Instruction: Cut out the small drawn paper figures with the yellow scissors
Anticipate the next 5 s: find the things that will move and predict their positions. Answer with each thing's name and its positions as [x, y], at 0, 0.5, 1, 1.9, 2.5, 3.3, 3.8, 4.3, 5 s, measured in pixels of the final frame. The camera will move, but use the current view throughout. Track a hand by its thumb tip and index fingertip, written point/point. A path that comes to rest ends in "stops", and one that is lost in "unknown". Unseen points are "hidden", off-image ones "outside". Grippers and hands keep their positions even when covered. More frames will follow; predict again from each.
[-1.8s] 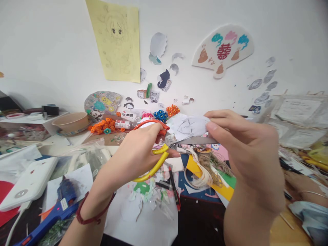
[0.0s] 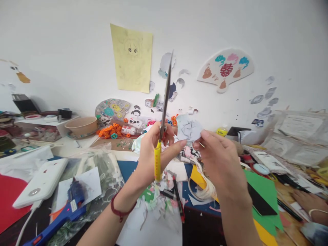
yellow and red handled scissors: [162, 128] [161, 125] [147, 150] [146, 175] [146, 179] [143, 181] [140, 182] [143, 185] [132, 176]
small white paper with drawn figure: [189, 130] [186, 129] [175, 151] [160, 173] [158, 178] [159, 178] [158, 174] [164, 170] [174, 164]
left hand: [186, 141]/[172, 138] [183, 138]/[168, 137] [175, 164]/[158, 159] [154, 177]/[149, 175] [156, 183]/[147, 183] [155, 184]/[146, 184] [156, 185]/[149, 182] [153, 187]/[145, 184] [137, 186]/[133, 177]
right hand: [200, 131]/[198, 142] [191, 140]/[190, 141] [180, 162]/[182, 172] [160, 176]/[163, 181] [160, 180]/[161, 185] [160, 182]/[160, 185] [160, 184]/[160, 184] [160, 184]/[160, 188] [174, 175]/[172, 171]

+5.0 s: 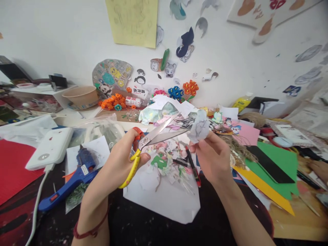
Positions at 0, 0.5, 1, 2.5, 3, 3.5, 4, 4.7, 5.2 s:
yellow and red handled scissors: [143, 143] [160, 153] [162, 152] [163, 153] [159, 152] [144, 140] [155, 145] [149, 142] [153, 148]
small white paper with drawn figure: [199, 128] [187, 136] [188, 137] [191, 137] [192, 136] [184, 136] [179, 138] [176, 142] [177, 142]
left hand: [150, 152]/[144, 144] [162, 162]/[154, 155] [164, 162]/[154, 155] [165, 163]/[152, 156] [157, 163]/[150, 153] [170, 150]/[154, 150] [176, 153]/[160, 153] [175, 150]/[159, 150] [172, 151]/[157, 153]
right hand: [200, 140]/[195, 136] [187, 148]/[188, 142] [187, 151]/[188, 144] [193, 150]/[193, 145] [196, 148]/[195, 143] [188, 149]/[186, 143] [183, 150]/[181, 147] [180, 152]/[179, 152] [175, 155]/[174, 148]

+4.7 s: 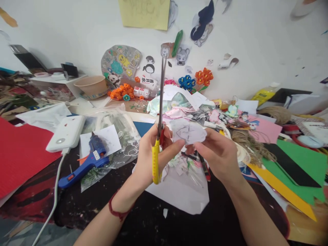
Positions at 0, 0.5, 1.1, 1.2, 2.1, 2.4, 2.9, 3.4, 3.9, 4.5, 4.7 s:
yellow and red handled scissors: [159, 131] [163, 137] [169, 138] [170, 138] [163, 138] [173, 144] [175, 144] stops
small white paper with drawn figure: [188, 132] [189, 132] [191, 135] [192, 139] [213, 121] [204, 125] [197, 128] stops
left hand: [187, 141]/[170, 140] [183, 141]/[167, 143] [184, 145]/[170, 145] [184, 146]/[170, 145] [169, 151]/[159, 138] [177, 158]/[166, 145] [178, 159]/[168, 145] [177, 154]/[168, 142] [178, 155]/[167, 144] [181, 153]/[167, 143] [181, 153]/[165, 143]
right hand: [192, 143]/[191, 143] [187, 147]/[186, 138] [187, 146]/[186, 143] [186, 146]/[187, 145] [205, 137]/[206, 132] [198, 142]/[199, 134] [194, 144]/[195, 138] [196, 143]/[195, 139] [194, 143]/[193, 143] [193, 146]/[194, 148] [193, 144]/[194, 147]

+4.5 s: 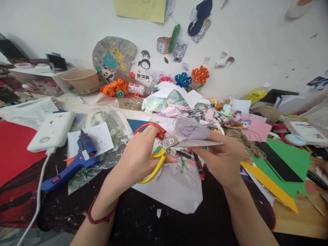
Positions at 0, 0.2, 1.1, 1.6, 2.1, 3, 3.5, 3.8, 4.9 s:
small white paper with drawn figure: [191, 129] [190, 127] [190, 127] [191, 127] [192, 126] [193, 123] [195, 118] [199, 121] [208, 137]
left hand: [176, 153]/[161, 142] [175, 152]/[160, 142] [174, 152]/[161, 144] [173, 152]/[162, 145] [173, 152]/[162, 142] [178, 150]/[163, 141] [174, 144]/[160, 139] [172, 142]/[159, 137] [183, 149]/[164, 142]
right hand: [188, 145]/[189, 147] [188, 143]/[188, 146] [190, 143]/[188, 143] [190, 143]/[189, 144] [193, 145]/[190, 144] [192, 142]/[190, 137] [194, 138]/[192, 139] [187, 140]/[185, 146] [182, 145]/[179, 147]

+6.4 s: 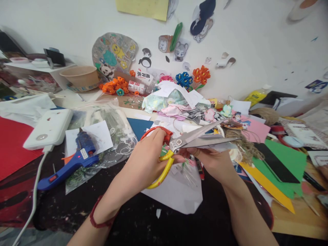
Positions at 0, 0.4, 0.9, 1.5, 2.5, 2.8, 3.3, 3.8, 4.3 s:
yellow and red handled scissors: [177, 143] [177, 144] [177, 144] [159, 129] [156, 132] [155, 132] [141, 125] [150, 119] [158, 133]
small white paper with drawn figure: [215, 142] [216, 144] [217, 143] [199, 143] [185, 143] [185, 144] [186, 144] [192, 170] [181, 167]
left hand: [181, 152]/[168, 145] [180, 151]/[166, 146] [178, 152]/[167, 147] [176, 141]/[166, 139] [176, 139]/[163, 140] [176, 139]/[163, 139] [166, 131]/[155, 132] [163, 131]/[153, 129] [181, 148]/[166, 146]
right hand: [184, 147]/[185, 153] [185, 146]/[185, 153] [184, 146]/[184, 152] [182, 157]/[182, 165] [173, 154]/[173, 143] [174, 153]/[173, 144] [173, 153]/[175, 151] [191, 161]/[180, 154] [186, 157]/[173, 158]

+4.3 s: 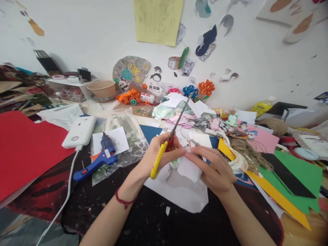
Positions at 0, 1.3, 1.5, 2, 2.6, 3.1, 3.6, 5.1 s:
yellow and red handled scissors: [170, 138] [180, 138] [181, 140] [181, 142] [182, 142] [183, 142] [178, 141] [171, 138]
small white paper with drawn figure: [189, 166] [210, 134] [207, 138] [207, 141] [209, 142] [209, 142] [203, 144] [191, 150]
left hand: [190, 150]/[176, 149] [182, 147]/[172, 137] [181, 150]/[172, 141] [186, 148]/[173, 141] [188, 148]/[172, 143] [185, 148]/[173, 144] [180, 151]/[172, 139] [185, 144]/[177, 145]
right hand: [194, 159]/[183, 157] [203, 137]/[203, 133] [200, 141]/[199, 137] [197, 143]/[197, 141] [198, 143]/[196, 142] [199, 142]/[197, 141] [201, 140]/[201, 145] [187, 148]/[187, 151]

